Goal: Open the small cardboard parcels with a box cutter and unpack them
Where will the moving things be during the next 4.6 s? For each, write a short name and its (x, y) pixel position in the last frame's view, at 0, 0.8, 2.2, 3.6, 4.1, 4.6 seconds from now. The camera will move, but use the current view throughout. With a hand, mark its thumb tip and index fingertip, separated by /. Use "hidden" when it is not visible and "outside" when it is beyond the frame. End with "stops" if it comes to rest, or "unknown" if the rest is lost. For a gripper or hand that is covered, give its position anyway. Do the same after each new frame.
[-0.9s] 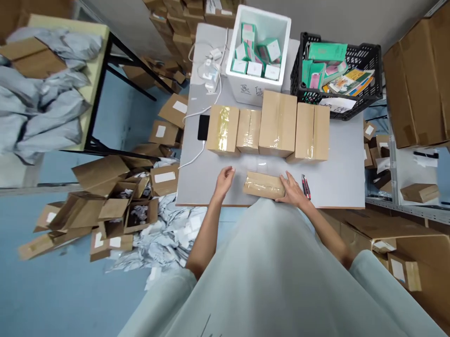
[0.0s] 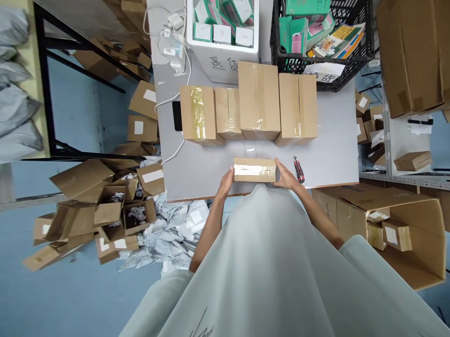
left hand: (231, 165)/(238, 168) (241, 170)/(237, 166) (229, 182)/(228, 175) (229, 181)/(234, 177) (235, 181)/(234, 175) (236, 188)/(231, 175)
right hand: (269, 186)/(275, 156) (279, 162)/(272, 169) (261, 180)/(265, 170) (261, 187)/(266, 174) (266, 176)/(268, 177) (261, 187)/(266, 179)

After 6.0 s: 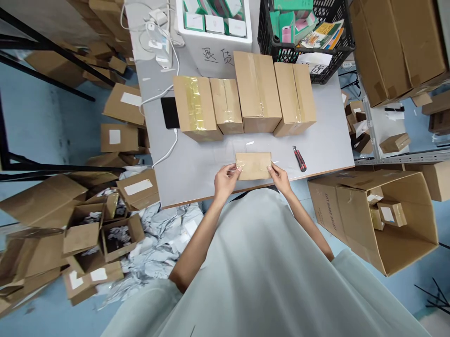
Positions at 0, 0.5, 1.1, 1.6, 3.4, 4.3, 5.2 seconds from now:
small taped cardboard parcel: (253, 166) (250, 175) (252, 165) (251, 162) (251, 162) (235, 171) (272, 163)
cardboard parcel with yellow tape: (195, 108) (195, 108) (195, 108) (195, 108) (256, 97) stops
narrow cardboard parcel with clear tape: (226, 105) (226, 105) (226, 105) (226, 105) (282, 97) stops
large tall cardboard parcel: (257, 91) (257, 91) (257, 91) (257, 91) (315, 84) (306, 83) (306, 83)
medium cardboard parcel with clear tape: (295, 96) (295, 96) (295, 96) (295, 96) (349, 85) (338, 88) (338, 88)
right hand: (269, 165)/(264, 159) (271, 166)/(262, 171) (268, 164)/(264, 159) (272, 154)/(271, 152) (336, 118)/(346, 118) (251, 154)/(256, 161) (282, 162)/(284, 160)

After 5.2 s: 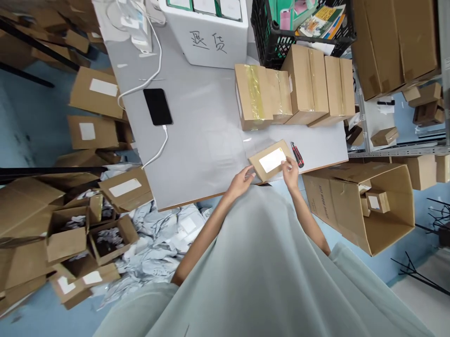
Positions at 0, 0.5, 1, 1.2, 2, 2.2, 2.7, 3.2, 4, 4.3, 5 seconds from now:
small taped cardboard parcel: (271, 161) (270, 158) (264, 160) (264, 159) (273, 152) (272, 150) (272, 150) (272, 151) (275, 152) stops
red and black box cutter: (297, 154) (297, 154) (297, 154) (294, 149) (285, 154) (275, 156) (269, 153) (267, 154) (275, 155) (293, 153) (300, 146)
left hand: (255, 174)/(255, 168) (251, 156)/(250, 158) (248, 166)/(244, 163) (248, 165)/(243, 163) (260, 162)/(253, 151) stops
right hand: (282, 161)/(284, 157) (282, 140)/(282, 146) (288, 154)/(288, 154) (293, 155)/(295, 151) (286, 157)/(281, 150) (284, 157)/(271, 154) (279, 154)/(266, 151) (276, 155)/(263, 153) (283, 156)/(271, 153) (302, 153)/(290, 150) (296, 150)/(296, 151)

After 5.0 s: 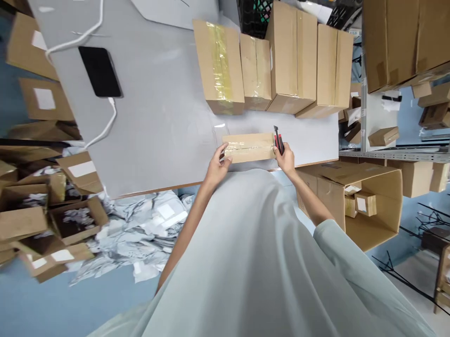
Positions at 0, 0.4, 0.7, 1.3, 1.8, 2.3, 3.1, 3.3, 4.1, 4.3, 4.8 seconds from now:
small taped cardboard parcel: (248, 148) (231, 155) (229, 155) (229, 154) (231, 154) (231, 153) (254, 139) (253, 149) stops
red and black box cutter: (279, 141) (258, 146) (253, 156) (247, 156) (266, 155) (293, 153) (282, 149) (275, 152) (249, 165) (247, 166) (249, 169)
left hand: (230, 156)/(226, 144) (226, 154)/(221, 137) (226, 153)/(226, 140) (228, 154)/(226, 140) (231, 155)/(229, 141) (232, 157)/(233, 140) (239, 152)/(233, 123) (235, 156)/(231, 136) (232, 151)/(229, 141) stops
right hand: (274, 146)/(275, 146) (255, 153)/(257, 151) (254, 161)/(253, 153) (259, 157)/(254, 154) (274, 158)/(272, 157) (297, 157)/(297, 154) (279, 153)/(277, 148) unknown

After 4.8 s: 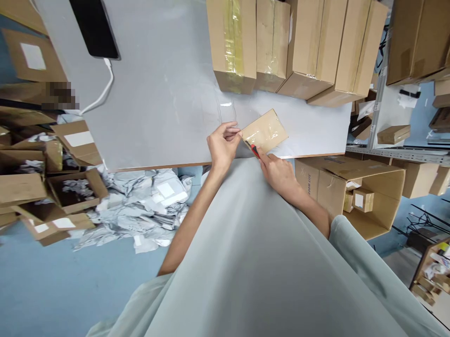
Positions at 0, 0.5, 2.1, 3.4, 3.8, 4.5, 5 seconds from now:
small taped cardboard parcel: (264, 133) (263, 133) (266, 128) (266, 129) (267, 129) (268, 133) (255, 140)
red and black box cutter: (257, 153) (265, 162) (293, 131) (289, 138) (289, 131) (293, 145) (291, 136)
left hand: (240, 134)/(238, 124) (239, 131)/(238, 125) (273, 141)/(268, 119) (280, 144)/(279, 123) (280, 145)/(279, 123) (279, 148)/(280, 128) (252, 158)/(250, 120)
right hand: (264, 162)/(257, 147) (274, 172)/(267, 157) (292, 139)/(294, 124) (295, 155)/(290, 134) (293, 147)/(292, 126) (298, 159)/(295, 143) (288, 139)/(286, 143)

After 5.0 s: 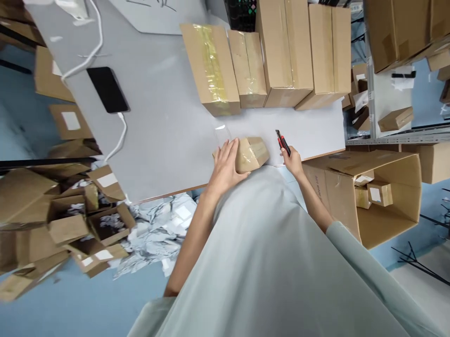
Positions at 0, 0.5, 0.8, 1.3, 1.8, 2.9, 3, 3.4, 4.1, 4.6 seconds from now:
small taped cardboard parcel: (247, 154) (240, 154) (244, 153) (245, 152) (245, 152) (245, 154) (244, 154) (258, 143) stops
red and black box cutter: (283, 143) (268, 142) (267, 146) (236, 156) (231, 157) (298, 158) (298, 158) (289, 152) (254, 156) (247, 155)
left hand: (249, 172)/(239, 138) (231, 172)/(211, 147) (232, 169)/(216, 147) (228, 167)/(221, 149) (228, 167)/(223, 151) (266, 165)/(266, 135) (266, 163)/(268, 133) (259, 165)/(237, 129) (238, 141)/(236, 139) (236, 141)/(236, 139)
right hand: (281, 147)/(280, 151) (265, 147)/(266, 150) (267, 152)/(265, 148) (238, 159)/(236, 154) (236, 158)/(235, 156) (300, 162)/(297, 156) (300, 162)/(297, 157) (286, 155)/(284, 148) (256, 161)/(251, 148) (254, 163)/(249, 150)

